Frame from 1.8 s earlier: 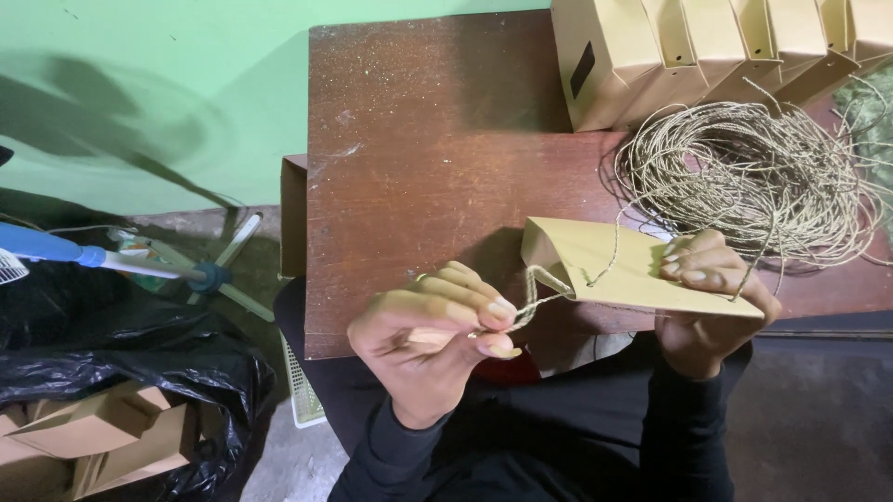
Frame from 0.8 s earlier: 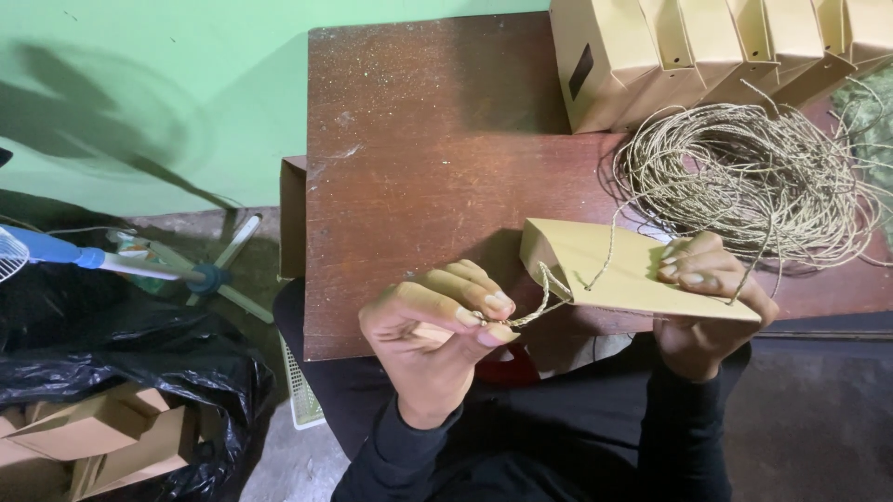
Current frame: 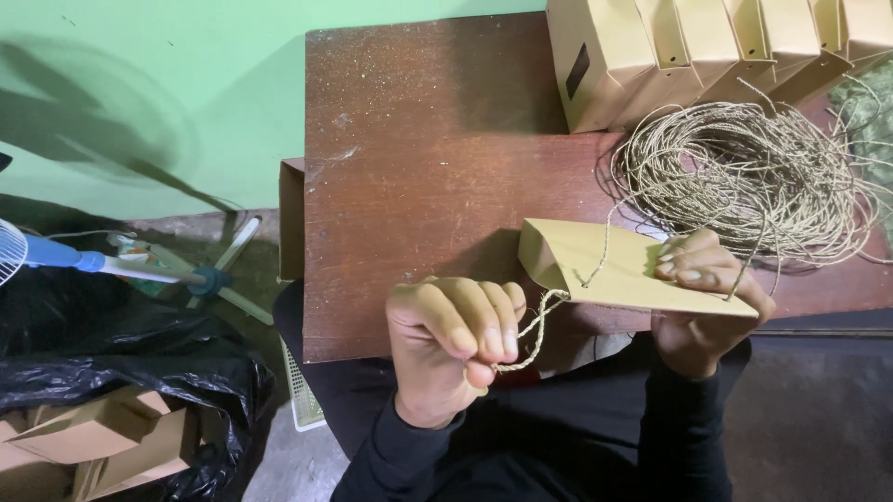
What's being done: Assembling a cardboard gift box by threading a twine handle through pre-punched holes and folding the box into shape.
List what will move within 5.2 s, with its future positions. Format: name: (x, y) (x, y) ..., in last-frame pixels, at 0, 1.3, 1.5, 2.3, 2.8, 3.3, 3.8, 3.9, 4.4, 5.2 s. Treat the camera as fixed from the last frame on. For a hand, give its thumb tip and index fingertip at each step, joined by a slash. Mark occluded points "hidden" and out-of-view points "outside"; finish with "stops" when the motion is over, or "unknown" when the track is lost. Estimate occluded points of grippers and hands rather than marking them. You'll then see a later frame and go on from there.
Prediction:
kraft cardboard gift box with window: (618, 268) (623, 249) (627, 244) (626, 245) (620, 255) (621, 269) (635, 288) (637, 292) (622, 326) (589, 315)
twisted twine handle: (540, 321) (501, 255) (509, 258) (489, 251) (454, 258) (493, 320) (550, 305) (552, 304) (510, 344) (466, 328)
left hand: (482, 381)/(469, 350) (413, 264)/(395, 255) (438, 258)/(418, 273) (379, 269)/(352, 268) (290, 276)/(279, 274) (232, 389)/(270, 364) (553, 348)/(534, 284) (552, 336)/(529, 255) (572, 351)/(567, 348) (511, 332)/(507, 344)
right hand: (680, 299)/(691, 277) (655, 248)/(676, 217) (698, 244)/(719, 216) (746, 236)/(731, 235) (721, 222)/(728, 222) (721, 249)/(735, 237) (764, 296)/(750, 283) (770, 303)/(749, 293) (750, 347)/(740, 334) (686, 345)/(685, 330)

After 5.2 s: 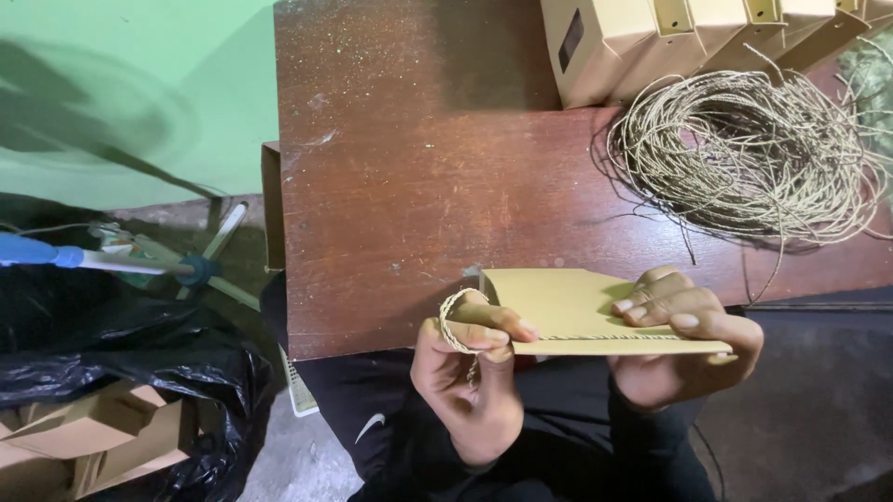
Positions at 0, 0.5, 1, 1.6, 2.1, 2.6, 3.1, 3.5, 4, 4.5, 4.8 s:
kraft cardboard gift box with window: (583, 312) (579, 318) (574, 316) (576, 316) (570, 316) (569, 314) (572, 315) (573, 317) (578, 324) (577, 334) (582, 343)
twisted twine handle: (449, 332) (452, 339) (448, 337) (455, 326) (457, 313) (424, 317) (490, 257) (536, 270) (568, 331) (566, 354) (577, 367)
left hand: (498, 337)/(495, 348) (502, 346)/(504, 355) (499, 336)/(484, 358) (500, 341)/(497, 345) (507, 342)/(510, 341) (503, 338)/(506, 341) (514, 338)/(474, 321) (511, 341)/(507, 337) (555, 380)/(524, 354) (538, 384)/(527, 378) (558, 412)/(538, 404)
right hand: (687, 341)/(685, 323) (617, 370)/(615, 343) (642, 343)/(617, 333) (621, 347)/(615, 340) (624, 341)/(613, 343) (612, 345)/(613, 337) (617, 341)/(617, 341) (618, 345)/(617, 343) (619, 354)/(622, 348) (745, 454)/(626, 346) (857, 389)/(633, 341)

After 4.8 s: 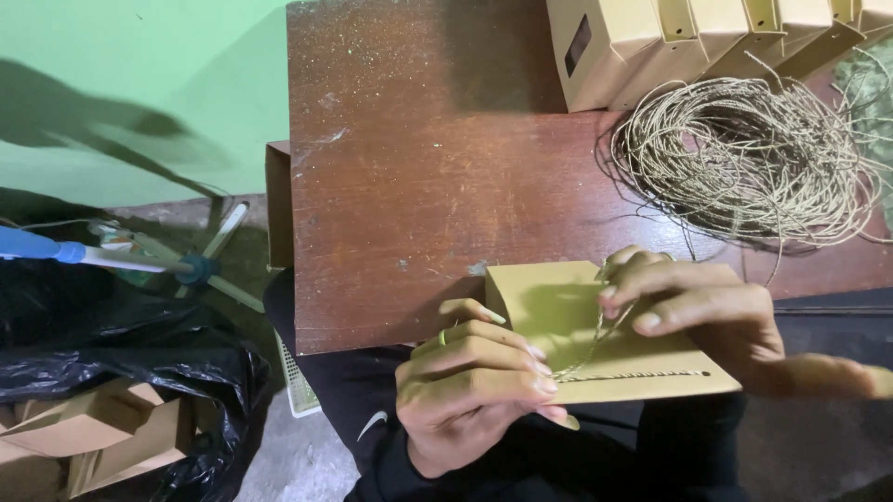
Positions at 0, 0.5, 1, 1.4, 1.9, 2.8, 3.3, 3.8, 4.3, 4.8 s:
kraft cardboard gift box with window: (592, 335) (590, 349) (588, 351) (584, 352) (581, 353) (585, 345) (583, 337) (596, 329) (601, 323) (603, 316)
twisted twine handle: (586, 357) (577, 387) (575, 394) (566, 390) (555, 394) (551, 353) (584, 359) (609, 363) (618, 369) (622, 367)
left hand: (568, 401)/(549, 392) (558, 421)/(553, 413) (555, 423)/(549, 419) (552, 432)/(544, 421) (540, 413)/(543, 416) (540, 403)/(532, 403) (534, 389)/(521, 389) (539, 379)/(538, 381) (541, 373)/(540, 376) (547, 369)/(544, 373)
right hand: (857, 375)/(640, 333) (630, 373)/(594, 359) (590, 400)/(562, 378) (579, 381)/(577, 375) (575, 401)/(550, 375) (562, 341)/(567, 318) (642, 347)/(636, 337) (686, 356)/(688, 349) (710, 376)/(710, 367) (728, 346)/(732, 358)

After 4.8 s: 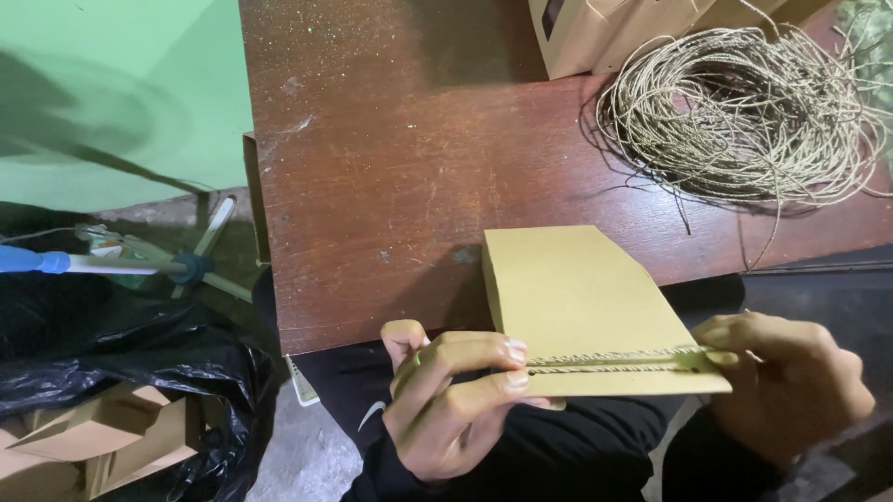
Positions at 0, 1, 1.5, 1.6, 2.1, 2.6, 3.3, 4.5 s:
kraft cardboard gift box with window: (583, 311) (596, 294) (599, 263) (603, 257) (602, 193) (511, 196) (476, 209) (488, 200)
twisted twine handle: (610, 358) (623, 362) (634, 340) (635, 338) (621, 316) (524, 301) (461, 315) (492, 297)
left hand: (527, 370)/(522, 377) (513, 379)/(528, 397) (534, 368)/(549, 386) (549, 364)/(553, 382) (604, 381)/(571, 314) (541, 357)/(559, 333) (453, 327)/(445, 328) (480, 306)/(469, 296)
right hand: (722, 327)/(727, 338) (704, 315)/(738, 329) (736, 291)/(738, 307) (746, 312)/(735, 312) (667, 294)/(687, 300) (520, 303)/(531, 297) (461, 305)/(471, 297) (506, 288)/(521, 285)

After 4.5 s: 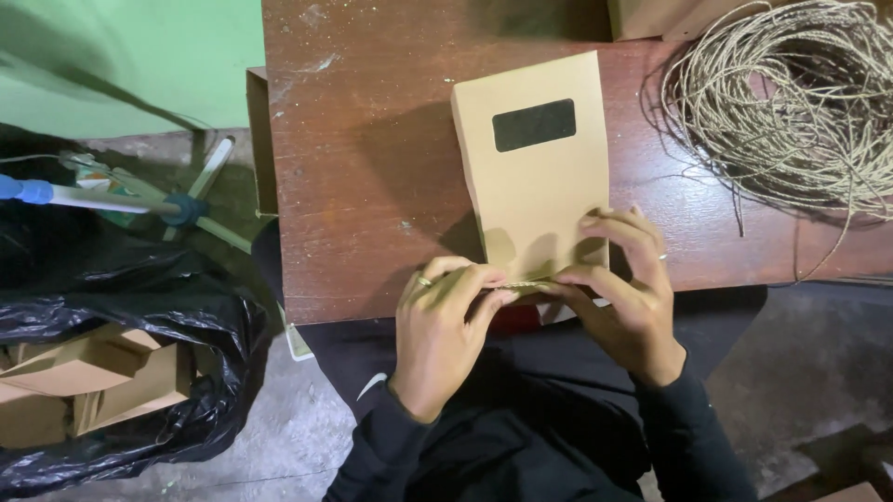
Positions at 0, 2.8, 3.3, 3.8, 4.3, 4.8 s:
twisted twine handle: (527, 284) (535, 271) (533, 271) (534, 274) (551, 264) (557, 264)
right hand: (543, 276)/(562, 275) (555, 267)/(573, 270) (556, 266)/(573, 269) (557, 268)/(574, 268) (559, 263)/(580, 274) (565, 265)/(578, 269)

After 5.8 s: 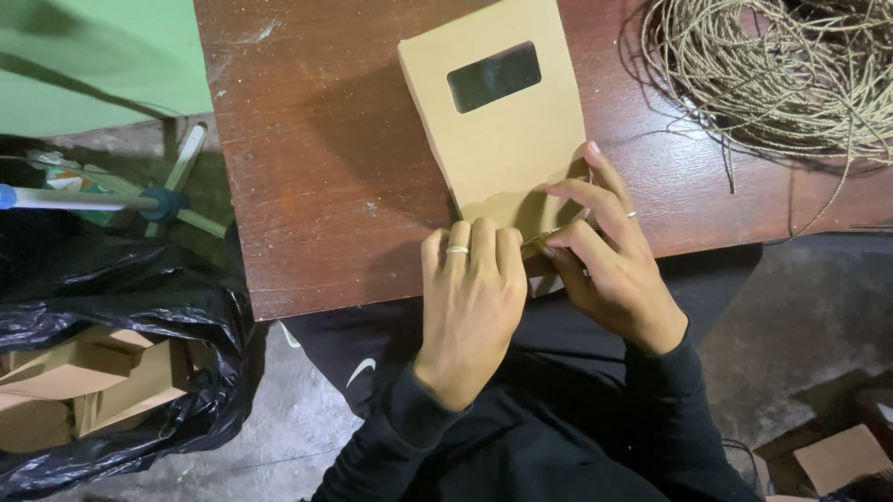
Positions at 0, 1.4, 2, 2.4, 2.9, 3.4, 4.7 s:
twisted twine handle: (537, 240) (534, 236) (531, 241) (525, 236) (529, 237) (524, 238) (505, 235)
left hand: (511, 234)/(505, 263) (506, 228)/(501, 252) (495, 231)/(502, 263) (487, 234)/(501, 266) (483, 235)/(499, 261) (501, 238)/(501, 256) (510, 261)/(482, 254)
right hand: (548, 239)/(564, 251) (537, 244)/(546, 238) (539, 236)/(545, 231) (541, 231)/(549, 238) (541, 250)/(537, 215) (531, 233)/(539, 229) (512, 209)/(518, 207)

